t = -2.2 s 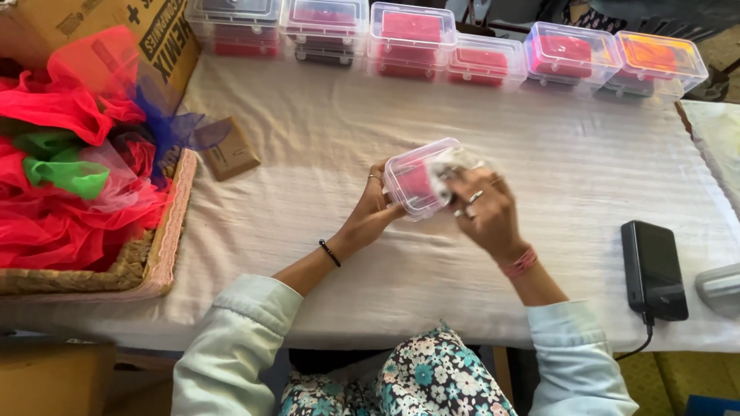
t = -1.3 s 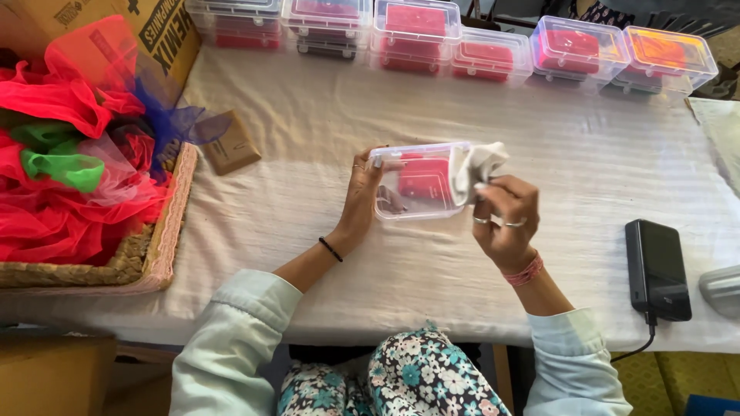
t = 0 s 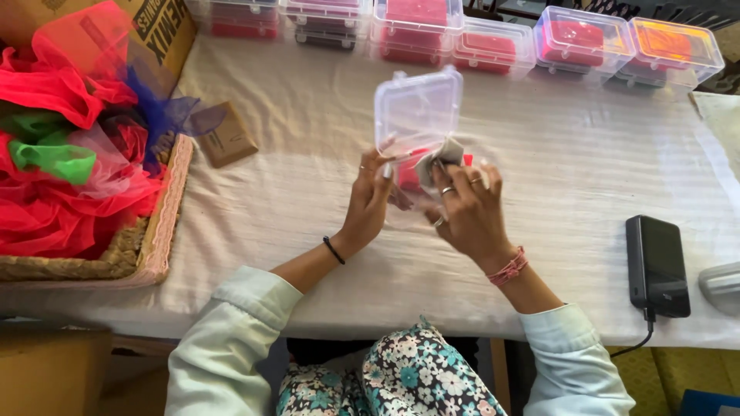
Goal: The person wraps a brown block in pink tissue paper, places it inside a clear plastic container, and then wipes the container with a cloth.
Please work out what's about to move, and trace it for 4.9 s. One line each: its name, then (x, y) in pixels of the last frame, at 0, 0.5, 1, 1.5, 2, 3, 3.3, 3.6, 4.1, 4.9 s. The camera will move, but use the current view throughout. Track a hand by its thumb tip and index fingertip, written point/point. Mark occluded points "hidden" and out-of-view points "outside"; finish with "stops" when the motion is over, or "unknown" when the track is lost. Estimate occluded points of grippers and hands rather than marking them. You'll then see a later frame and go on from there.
clear plastic container with hinged lid: (423, 162) (423, 158) (442, 188) (441, 179) (414, 170) (405, 157) (422, 153) (410, 153) (418, 164) (417, 165)
white wiping cloth: (441, 162) (436, 175) (476, 183) (490, 180) (440, 164) (439, 156) (413, 190) (436, 164) (455, 152) (475, 136)
left hand: (384, 168)/(390, 142) (389, 189)/(396, 138) (389, 159)/(399, 152) (390, 163)/(384, 136) (391, 166)/(393, 150) (360, 151)/(389, 149) (373, 158)/(404, 161) (355, 147)/(388, 134) (380, 160)/(404, 165) (358, 149)/(385, 144)
right hand: (418, 208)/(433, 188) (427, 209)/(427, 187) (492, 193)/(484, 195) (500, 157)/(501, 177) (438, 194)/(446, 170) (438, 197)/(422, 174) (415, 216)/(390, 192) (423, 207)/(400, 194) (436, 186)/(423, 168) (471, 173)/(465, 147)

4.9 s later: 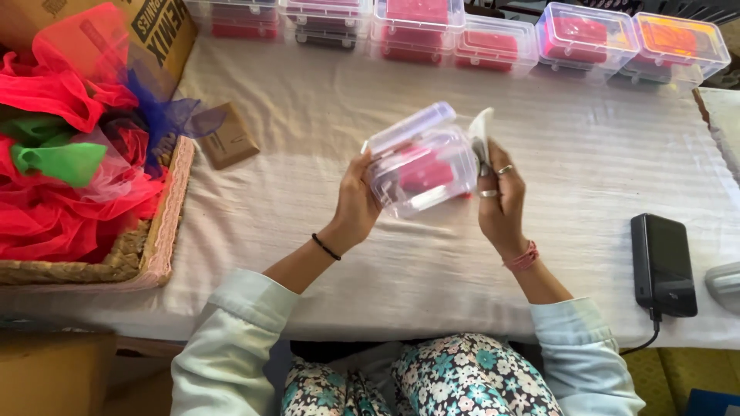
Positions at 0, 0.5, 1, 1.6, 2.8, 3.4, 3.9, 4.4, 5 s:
clear plastic container with hinged lid: (421, 165) (430, 177) (431, 172) (421, 160) (433, 169) (395, 152) (393, 153) (394, 152) (421, 191)
white wiping cloth: (480, 136) (464, 203) (402, 219) (410, 197) (497, 134) (538, 157) stops
block wrapped in pink-red tissue: (428, 171) (428, 171) (428, 171) (428, 171) (428, 171) (426, 174) (436, 195) (455, 193) (483, 175)
left hand: (361, 149)/(389, 144) (371, 160)/(395, 164) (403, 179)/(408, 154) (388, 168)/(414, 180) (415, 183)/(423, 152) (344, 136)/(379, 141) (345, 137)/(378, 142) (347, 135)/(380, 142) (394, 158)/(409, 183)
right hand: (476, 173)/(469, 148) (471, 192)/(465, 196) (413, 230)/(411, 210) (419, 218)/(409, 204) (511, 165)/(495, 147) (441, 170)/(444, 149) (431, 192)/(438, 173) (451, 192)/(449, 174) (491, 173)/(489, 147)

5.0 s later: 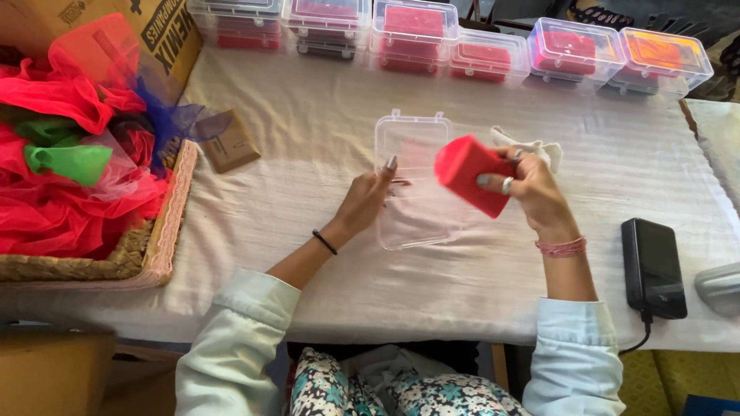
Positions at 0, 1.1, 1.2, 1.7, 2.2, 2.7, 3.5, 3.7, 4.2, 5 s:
clear plastic container with hinged lid: (416, 194) (420, 189) (419, 188) (419, 194) (434, 221) (430, 217) (427, 211) (428, 210) (426, 205) (411, 189)
block wrapped in pink-red tissue: (473, 176) (409, 219) (408, 220) (415, 220) (431, 221) (432, 218) (432, 213) (432, 212) (430, 207) (414, 190)
left hand: (389, 162)/(404, 187) (398, 170)/(387, 137) (396, 168)/(385, 137) (378, 159)/(388, 148) (422, 251)/(439, 209) (431, 242)/(453, 209) (427, 240)/(441, 201) (429, 240)/(442, 202) (426, 234)/(442, 200) (413, 210)/(425, 180)
right hand: (483, 176)/(481, 151) (411, 228)/(415, 197) (407, 227)/(413, 196) (430, 196)/(453, 154) (480, 161)/(466, 158) (451, 195)/(444, 185) (446, 248)/(442, 182) (443, 248)/(443, 182) (436, 245)/(445, 179) (429, 227)/(451, 159)

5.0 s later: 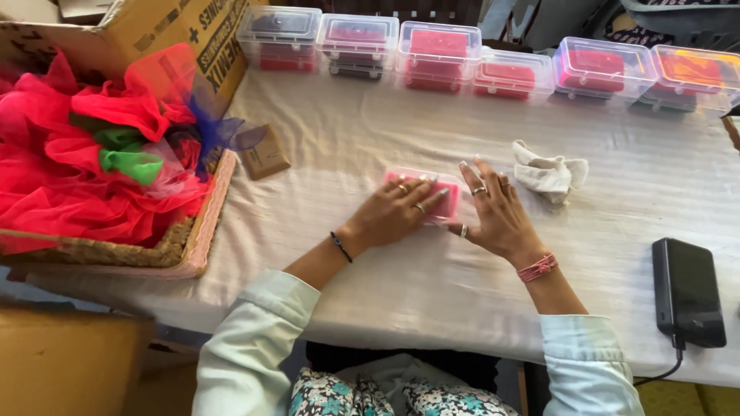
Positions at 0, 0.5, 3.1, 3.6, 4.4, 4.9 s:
clear plastic container with hinged lid: (425, 195) (322, 111) (267, 80) stops
white wiping cloth: (549, 173) (549, 173) (549, 173) (549, 173) (528, 163) (462, 148)
block wrapped in pink-red tissue: (428, 196) (322, 113) (267, 81) stops
left hand: (427, 216)/(439, 187) (339, 150)/(342, 109) unknown
right hand: (444, 233)/(464, 166) (441, 223)/(454, 175) (453, 222)/(459, 187) (448, 218)/(456, 186) (497, 190)/(515, 157) (473, 194)/(466, 167)

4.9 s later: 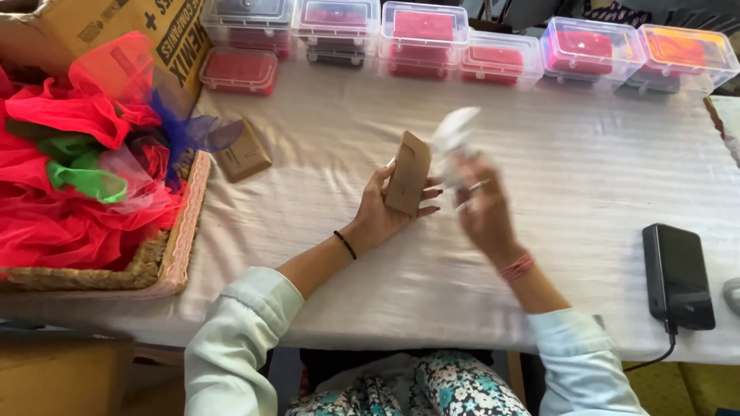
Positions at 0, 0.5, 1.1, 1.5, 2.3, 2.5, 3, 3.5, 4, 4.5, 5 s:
white wiping cloth: (454, 139) (411, 181) (418, 173) (408, 174) (412, 169) (392, 169) (397, 164) (404, 155) (408, 155) (414, 151) (430, 146)
flat brown block: (408, 173) (416, 152) (413, 149) (411, 147) (400, 188) (422, 156) (430, 155) (399, 193) (395, 189) (393, 195) (403, 180)
left hand: (391, 163)/(426, 166) (388, 169)/(420, 173) (392, 165)/(423, 169) (378, 158)/(419, 166) (367, 152)/(416, 168) (367, 153)/(413, 165) (371, 153)/(412, 161) (371, 156)/(412, 163) (362, 158)/(411, 166) (363, 155)/(411, 163) (364, 154)/(416, 172)
right hand: (467, 187)/(460, 159) (418, 228)/(399, 193) (428, 207)/(416, 181) (426, 208)/(407, 185) (426, 206)/(408, 187) (416, 212)/(406, 199) (416, 213)/(404, 200) (406, 209)/(402, 181) (402, 218)/(406, 178) (392, 229)/(403, 176) (396, 216)/(416, 161)

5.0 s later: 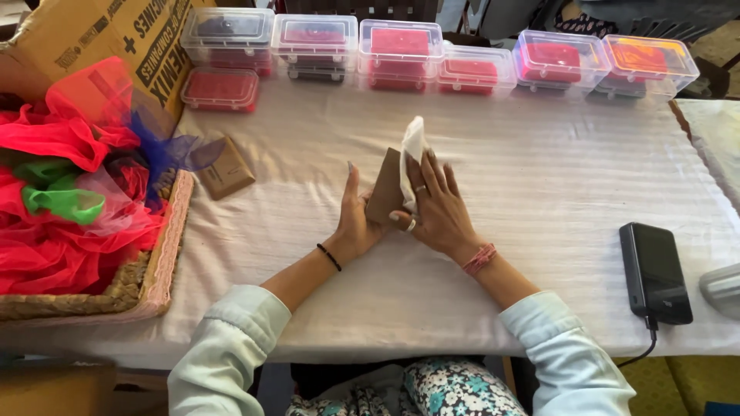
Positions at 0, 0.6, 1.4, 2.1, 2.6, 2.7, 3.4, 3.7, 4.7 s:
white wiping cloth: (413, 156) (402, 170) (389, 189) (396, 190) (385, 182) (376, 185) (407, 176) (402, 178) (420, 175)
flat brown block: (387, 190) (379, 195) (405, 162) (391, 163) (382, 163) (400, 174) (387, 209) (383, 210) (394, 201)
left hand: (349, 165)/(400, 182) (349, 166)/(401, 178) (363, 173)/(390, 173) (389, 187)/(389, 169) (364, 177)/(397, 176) (371, 180)/(403, 176) (354, 169)/(407, 183) (358, 170)/(411, 185) (358, 175)/(410, 189)
right hand: (382, 225)/(400, 171) (382, 232)/(400, 182) (389, 209)/(386, 177) (402, 213)/(414, 172) (384, 228)/(379, 193) (383, 226)/(372, 209) (405, 204)/(403, 180) (396, 210)/(392, 191) (414, 200)/(406, 178)

